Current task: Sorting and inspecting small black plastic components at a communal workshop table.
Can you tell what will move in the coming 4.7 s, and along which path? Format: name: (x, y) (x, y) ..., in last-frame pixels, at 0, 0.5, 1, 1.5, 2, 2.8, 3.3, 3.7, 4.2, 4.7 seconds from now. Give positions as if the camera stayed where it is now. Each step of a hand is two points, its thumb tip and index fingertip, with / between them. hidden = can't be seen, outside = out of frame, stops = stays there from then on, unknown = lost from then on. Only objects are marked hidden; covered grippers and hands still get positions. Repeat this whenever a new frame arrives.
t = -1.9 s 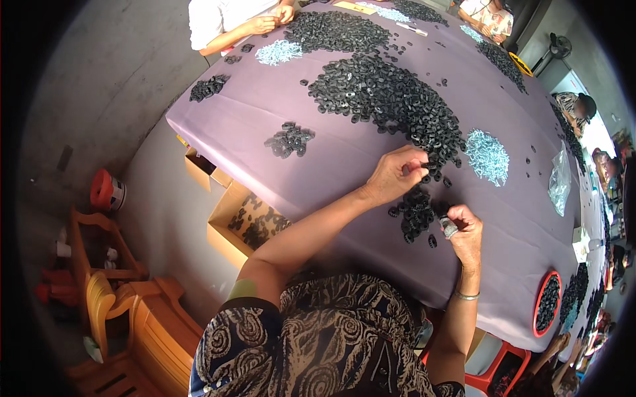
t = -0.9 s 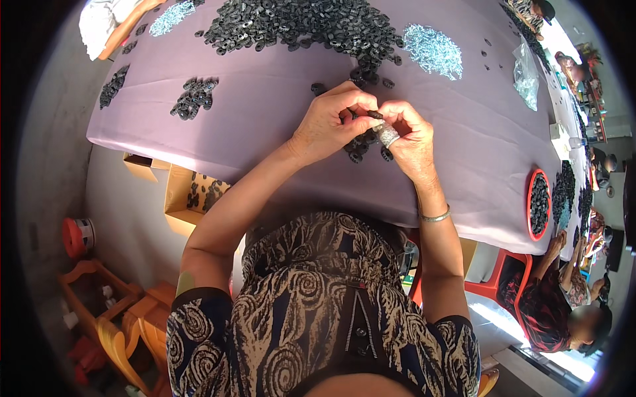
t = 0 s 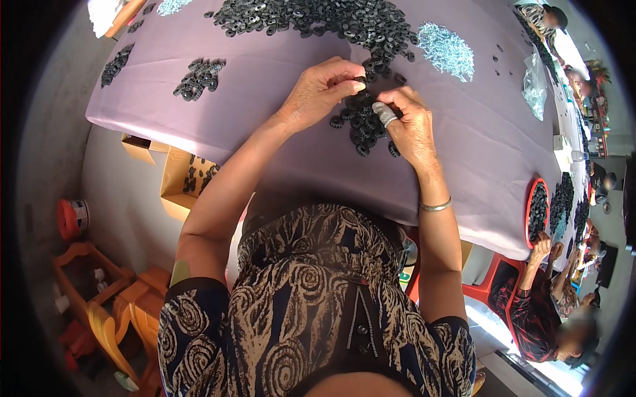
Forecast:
small black oval plastic component: (361, 79) (362, 82) (372, 96) (381, 109) (379, 107) (348, 66) stops
left hand: (359, 85)/(362, 79) (363, 88)/(363, 83) (368, 99)/(370, 95) (378, 115)/(383, 107) (378, 113)/(382, 103) (346, 71)/(352, 62) stops
right hand: (385, 108)/(384, 99) (397, 129)/(397, 123) (399, 132)/(397, 128) (393, 119)/(396, 115) (398, 123)/(392, 107) (411, 108)/(410, 100) (381, 96)/(380, 87) (394, 94)/(395, 85) (397, 97)/(397, 91) (410, 106)/(410, 104)

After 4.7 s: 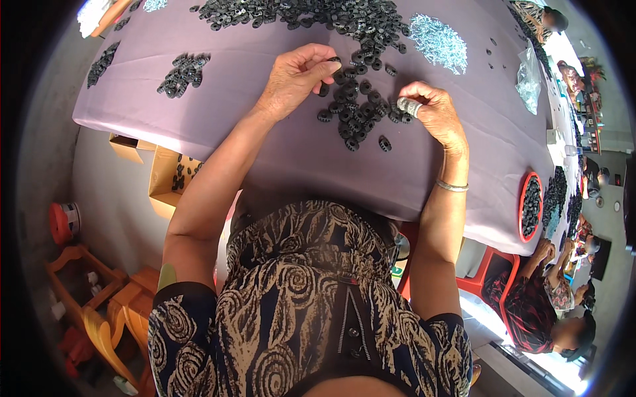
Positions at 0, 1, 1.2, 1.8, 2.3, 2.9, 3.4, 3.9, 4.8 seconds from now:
right hand: (401, 99)/(401, 97) (352, 106)/(356, 89) (382, 79)/(380, 69) (348, 106)/(354, 80) (382, 38)/(380, 31) (363, 68)/(363, 60) (331, 36)/(337, 21) (349, 51)/(345, 38) (372, 88)/(369, 78)

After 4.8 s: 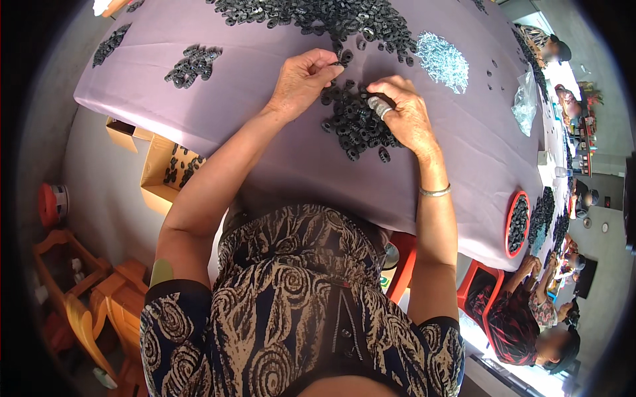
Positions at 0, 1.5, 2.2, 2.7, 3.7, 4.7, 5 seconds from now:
small black oval plastic component: (337, 64) (355, 80) (357, 83) (356, 90) (352, 83) (340, 66) (340, 65)
left hand: (341, 68)/(340, 61) (354, 84)/(359, 76) (356, 88)/(361, 84) (356, 94)/(360, 92) (351, 88)/(356, 84) (335, 68)/(340, 64) (336, 66)/(341, 63)
right hand: (376, 100)/(374, 90) (371, 90)/(372, 85) (369, 90)/(369, 84) (368, 95)/(370, 94) (377, 88)/(378, 82) (431, 83)/(425, 84) (433, 83)/(427, 87)

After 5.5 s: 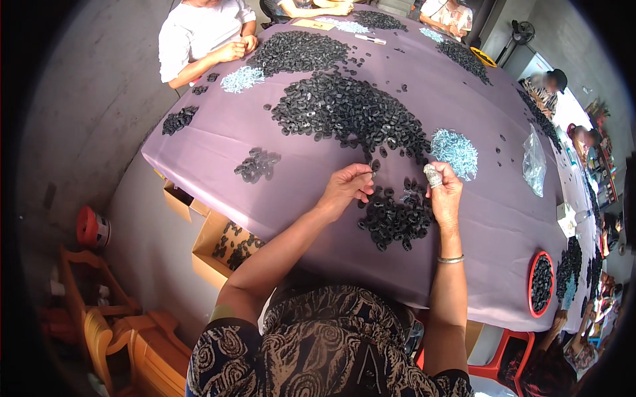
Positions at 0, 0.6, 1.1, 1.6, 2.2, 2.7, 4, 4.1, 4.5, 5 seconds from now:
small black oval plastic component: (371, 174) (372, 175) (383, 183) (394, 196) (392, 199) hidden hidden hidden hidden hidden
bunch of black plastic components: (396, 216) (396, 216) (396, 216) (396, 216) (396, 216) (396, 216) (395, 204) (396, 202) (397, 197) (392, 219)
left hand: (368, 174)/(372, 172) (370, 178)/(373, 172) (382, 189)/(387, 181) (392, 201)/(399, 194) (390, 205)/(395, 198) (295, 176)/(301, 165) (386, 195)/(387, 182) (387, 196)/(391, 179) (387, 188)/(398, 177) (379, 196)/(398, 191)
right hand: (427, 167)/(427, 167) (429, 181)/(451, 149) (411, 188)/(396, 198) (403, 189)/(395, 215) (398, 192)/(394, 213) (435, 184)/(431, 190) (406, 201)/(404, 184) (403, 199)/(401, 185) (401, 192)/(403, 182) (414, 212)/(412, 201)

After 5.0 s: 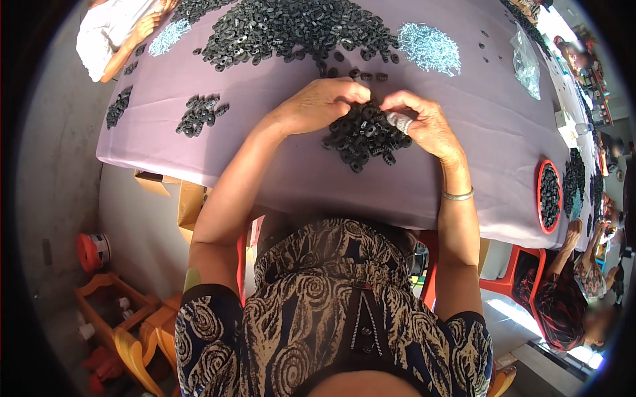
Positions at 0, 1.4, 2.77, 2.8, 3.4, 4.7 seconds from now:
bunch of black plastic components: (365, 131) (359, 102) (358, 112) (358, 112) (358, 112) (359, 91)
left hand: (342, 107)/(366, 97) (351, 104)/(357, 71) (291, 160)/(268, 111) (291, 156)/(269, 111) (278, 178)/(267, 155) (348, 100)/(350, 74)
right hand: (392, 119)/(386, 106) (374, 111)/(357, 85) (382, 154)/(395, 118) (382, 153)/(395, 119) (379, 141)/(391, 117) (372, 102)/(364, 79)

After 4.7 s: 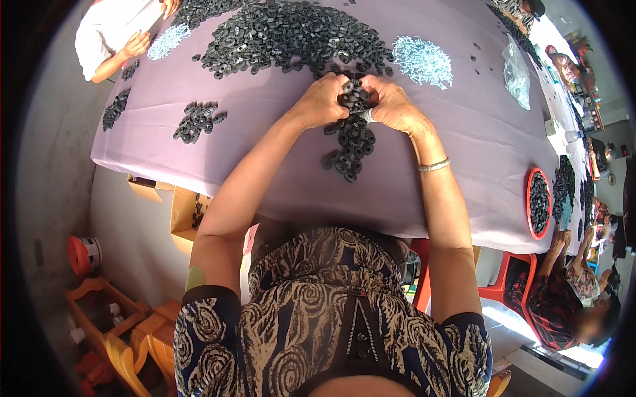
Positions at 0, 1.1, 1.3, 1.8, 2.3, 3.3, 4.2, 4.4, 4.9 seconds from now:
bunch of black plastic components: (355, 104) (353, 124) (353, 124) (353, 124) (353, 124) (353, 124) (353, 124) (353, 124) (349, 132)
left hand: (344, 113)/(347, 88) (336, 91)/(347, 82) (328, 74)/(334, 71) (322, 79)/(320, 77) (332, 87)/(325, 81) (324, 91)/(320, 83) (323, 99)/(323, 90) stops
right hand: (367, 115)/(360, 93) (393, 89)/(388, 81) (415, 80)/(407, 82) (412, 80)/(414, 99) (403, 85)/(401, 92) (400, 88)/(399, 96) (403, 85)/(404, 94) (391, 91)/(391, 97) (350, 119)/(349, 109)

